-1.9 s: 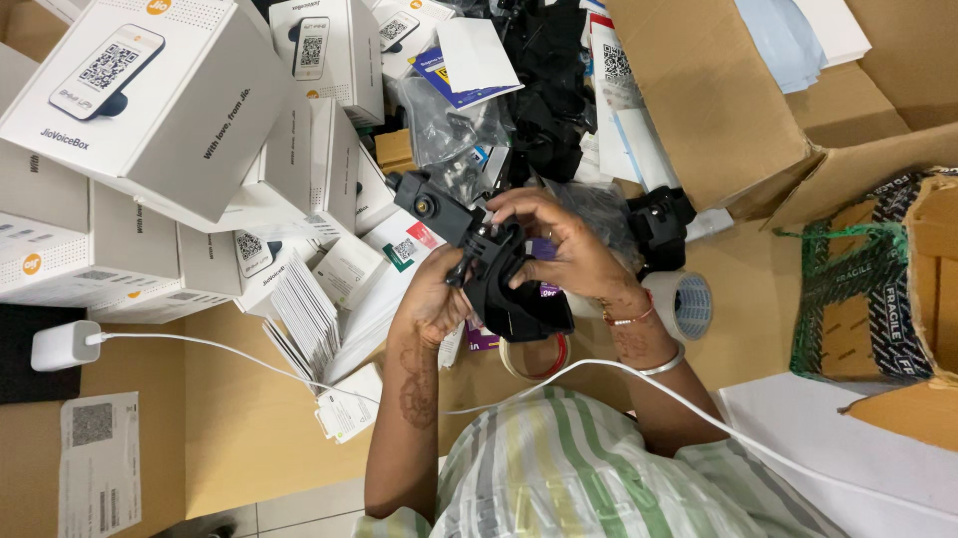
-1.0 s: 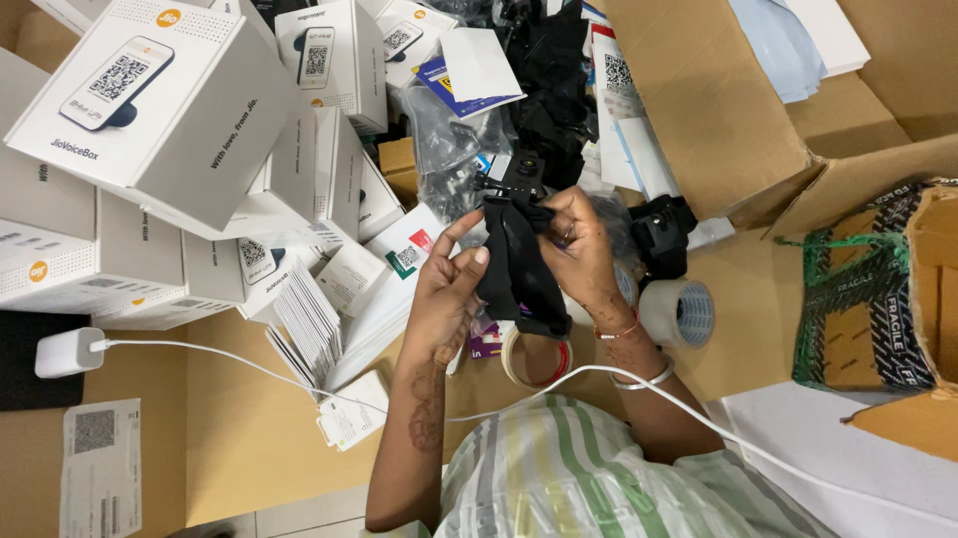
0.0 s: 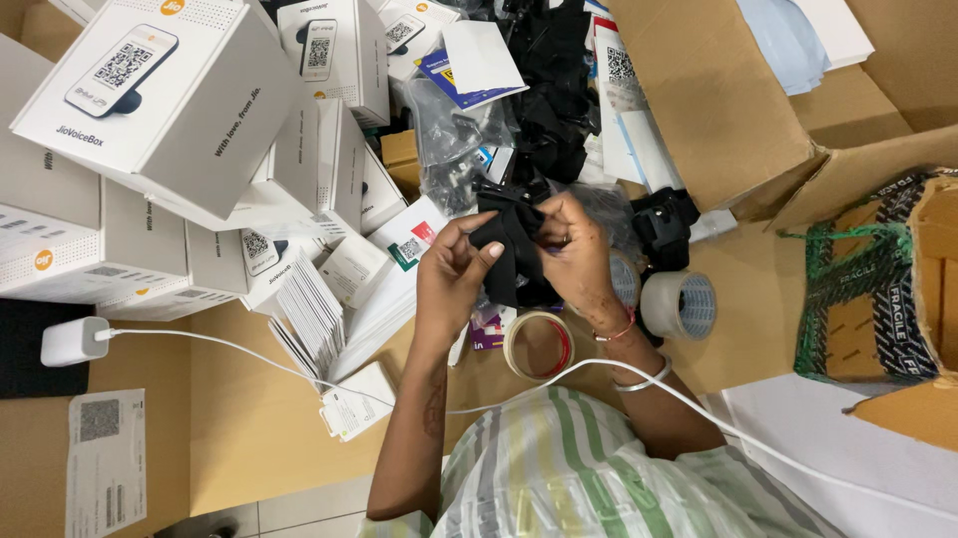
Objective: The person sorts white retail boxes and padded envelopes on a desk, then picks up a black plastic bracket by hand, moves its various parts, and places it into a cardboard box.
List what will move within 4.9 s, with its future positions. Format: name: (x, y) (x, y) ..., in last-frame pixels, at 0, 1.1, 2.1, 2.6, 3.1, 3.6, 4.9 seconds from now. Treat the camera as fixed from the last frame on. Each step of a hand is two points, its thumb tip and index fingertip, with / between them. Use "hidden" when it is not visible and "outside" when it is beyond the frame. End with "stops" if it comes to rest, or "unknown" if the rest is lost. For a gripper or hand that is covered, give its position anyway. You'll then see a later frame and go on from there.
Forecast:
black plastic bracket with straps: (509, 239) (497, 245) (522, 219) (509, 246) (497, 257) (496, 269) (464, 269)
left hand: (502, 248)/(495, 219) (496, 245)/(457, 193) (483, 250)/(516, 236) (491, 261)/(502, 243) (475, 256)/(454, 223) (470, 290)/(464, 247) (449, 283)/(435, 256)
right hand: (515, 238)/(533, 219) (505, 249)/(516, 216) (531, 220)/(549, 196) (514, 248)/(528, 219) (506, 264)/(518, 228) (513, 244)/(512, 230) (459, 277)/(479, 246)

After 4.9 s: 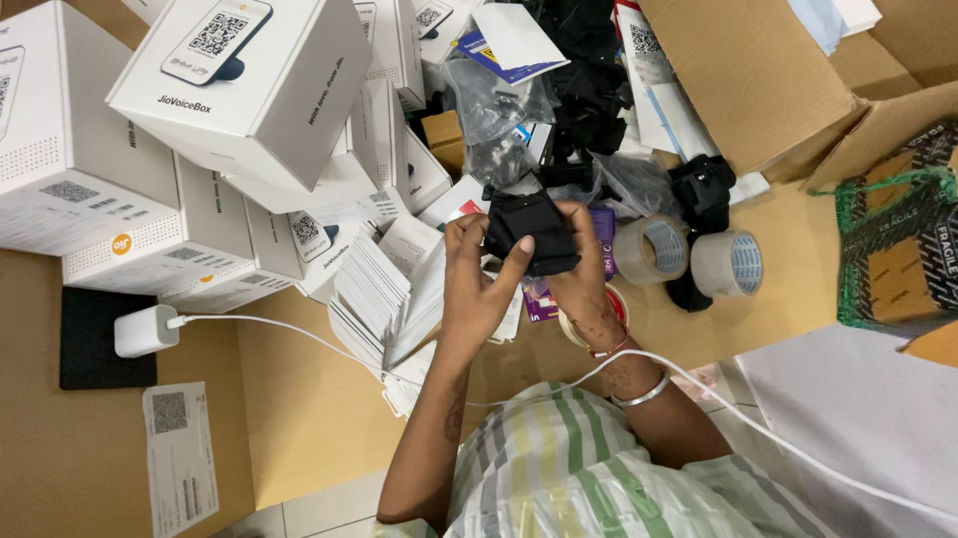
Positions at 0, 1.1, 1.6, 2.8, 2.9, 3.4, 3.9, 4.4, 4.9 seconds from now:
black plastic bracket with straps: (531, 233) (647, 189) (713, 143) (823, 25) outside outside outside outside outside
left hand: (523, 246)/(501, 223) (645, 202)/(610, 132) (702, 167)/(668, 86) (808, 55)/(819, 27) (813, 32)/(826, 3) (763, 81)/(814, 56) (761, 117)/(780, 91) (774, 114)/(795, 90) (767, 115)/(796, 81)
right hand: (524, 243)/(542, 211) (662, 208)/(659, 158) (721, 163)/(721, 115) (814, 75)/outside (823, 37)/outside outside (709, 12)/outside outside (689, 22)/outside

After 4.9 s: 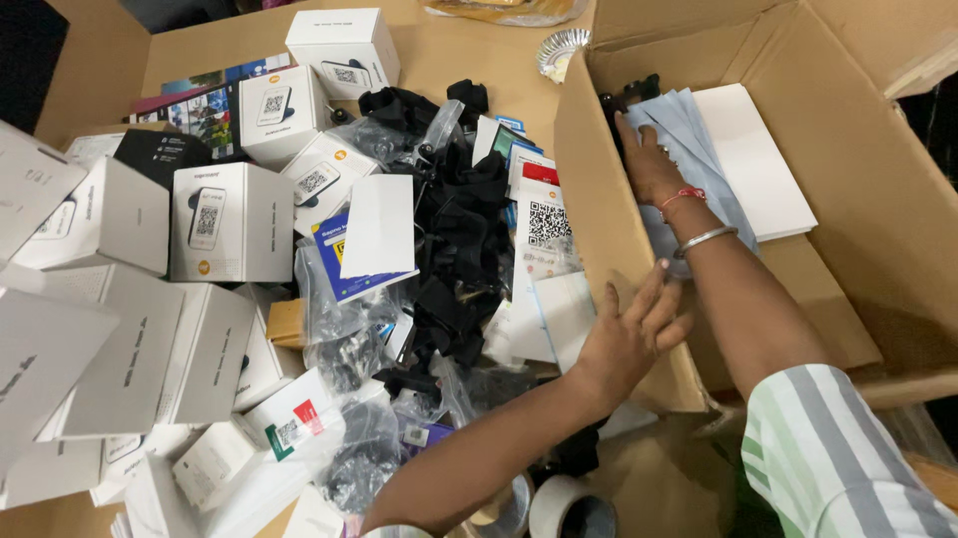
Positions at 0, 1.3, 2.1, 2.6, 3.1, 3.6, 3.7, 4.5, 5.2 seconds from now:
black plastic bracket with straps: (443, 317) (443, 317) (475, 309) (437, 375) (312, 450) (289, 463) (293, 472) outside outside
left hand: (652, 345)/(687, 311) (412, 468)/(400, 435) (403, 480)/(397, 450) (401, 482)/(396, 453) (253, 459)/(299, 430) (237, 484)/(216, 464) (237, 489)/(217, 468) (252, 521)/(259, 506) (243, 506)/(256, 498)
right hand: (618, 179)/(620, 115) (444, 361)/(454, 321) (472, 332)/(490, 317) (450, 392)/(465, 358) (388, 479)/(369, 422) (412, 469)/(400, 402) (412, 458)/(404, 402) outside/(271, 522) outside/(254, 501)

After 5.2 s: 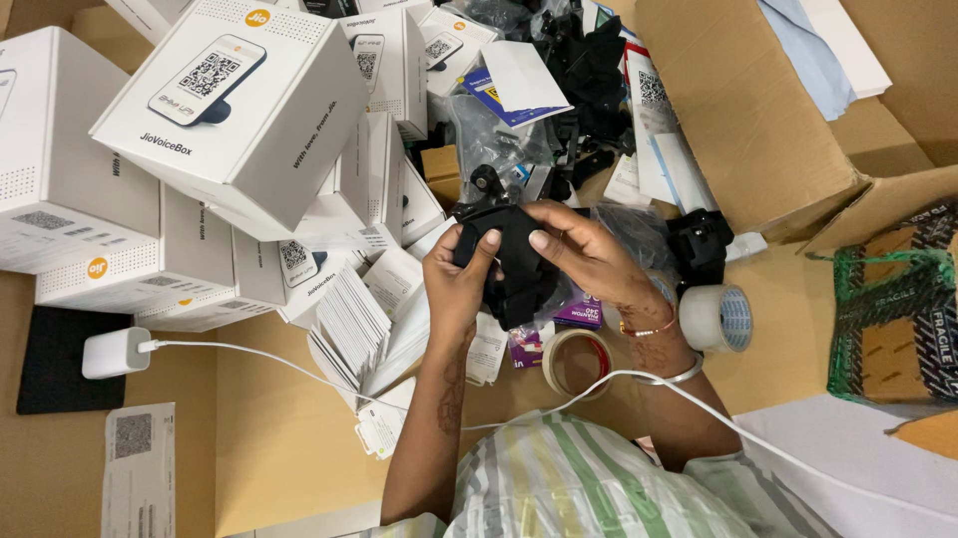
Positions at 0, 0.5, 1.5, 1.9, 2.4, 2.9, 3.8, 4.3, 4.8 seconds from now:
black plastic bracket with straps: (506, 251) (514, 254) (523, 254) (521, 255) (523, 235) (518, 226) (526, 210) (516, 249) (496, 257)
left hand: (495, 231)/(494, 234) (502, 235)/(504, 237) (502, 252)/(494, 226) (492, 240)/(476, 233) (504, 236)/(482, 241) (518, 237)/(505, 219) (574, 296)/(544, 226) (508, 243)/(480, 223) (495, 242)/(488, 238)
right hand: (536, 237)/(511, 220) (529, 236)/(521, 226) (538, 232)/(520, 220) (527, 241)/(511, 226) (522, 238)/(523, 215) (521, 242)/(520, 209) (548, 218)/(531, 199) (546, 225)/(524, 218) (529, 230)/(518, 237)

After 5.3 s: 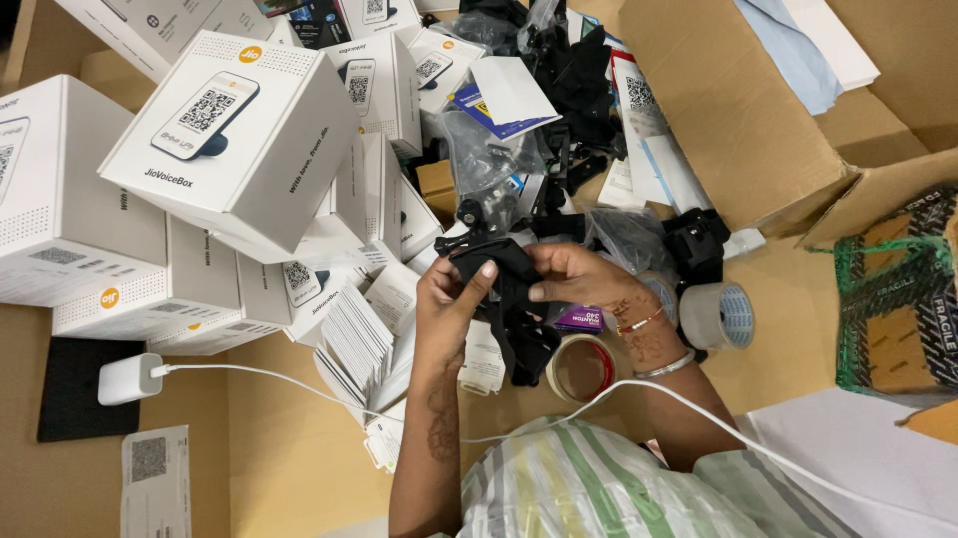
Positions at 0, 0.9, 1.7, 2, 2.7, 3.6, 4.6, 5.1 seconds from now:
black plastic bracket with straps: (497, 281) (500, 271) (517, 275) (514, 260) (512, 258) stops
left hand: (492, 265)/(486, 254) (489, 272)/(489, 249) (494, 282)/(513, 240) (490, 264)/(471, 226) (496, 256)/(491, 240) (475, 267)/(483, 234) (495, 258)/(488, 237) (497, 260)/(491, 246)
right hand: (532, 294)/(508, 270) (514, 271)/(503, 260) (538, 242)/(524, 245) (544, 232)/(528, 231) (526, 253)/(522, 231) (540, 240)/(522, 229) (520, 258)/(527, 228) (518, 263)/(511, 215)

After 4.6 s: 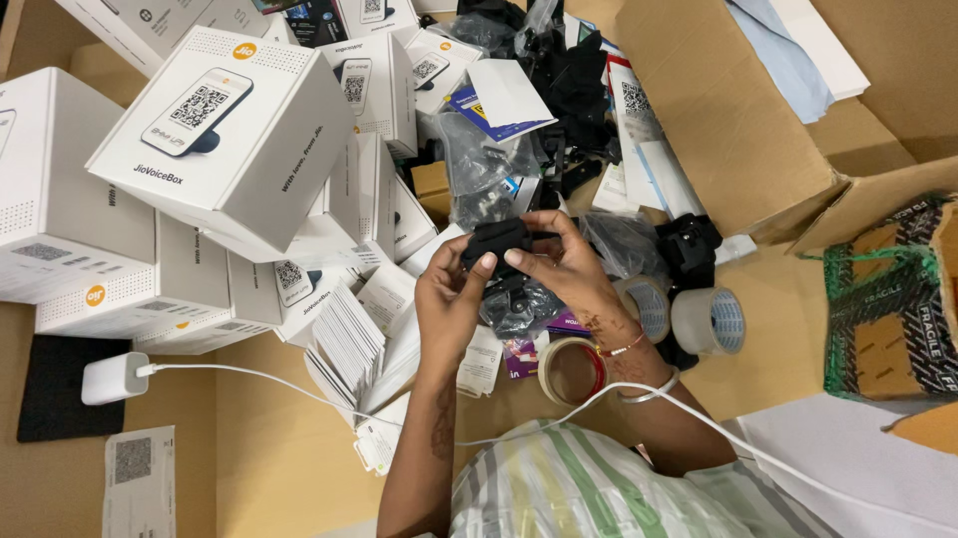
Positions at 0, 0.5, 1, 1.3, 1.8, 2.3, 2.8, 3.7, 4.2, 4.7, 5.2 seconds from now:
black plastic bracket with straps: (497, 251) (503, 252) (504, 236) (520, 214) (501, 241) (484, 264) (488, 269) (488, 253) (485, 259) (495, 265) (586, 261)
left hand: (492, 258)/(485, 237) (493, 260)/(488, 245) (475, 253)/(469, 241) (460, 254)/(467, 240) (445, 246)/(466, 219) (464, 250)/(467, 239) (475, 258)/(466, 227) (502, 272)/(479, 232) (499, 278)/(478, 235) (506, 278)/(489, 241) (592, 281)/(575, 239)
right hand: (516, 258)/(523, 228) (514, 263)/(508, 216) (519, 252)/(519, 203) (543, 226)/(546, 188) (523, 252)/(518, 232) (502, 282)/(493, 263) (509, 280)/(498, 263) (508, 260)/(496, 234) (524, 247)/(510, 236) (525, 281)/(523, 252) (613, 284)/(603, 237)

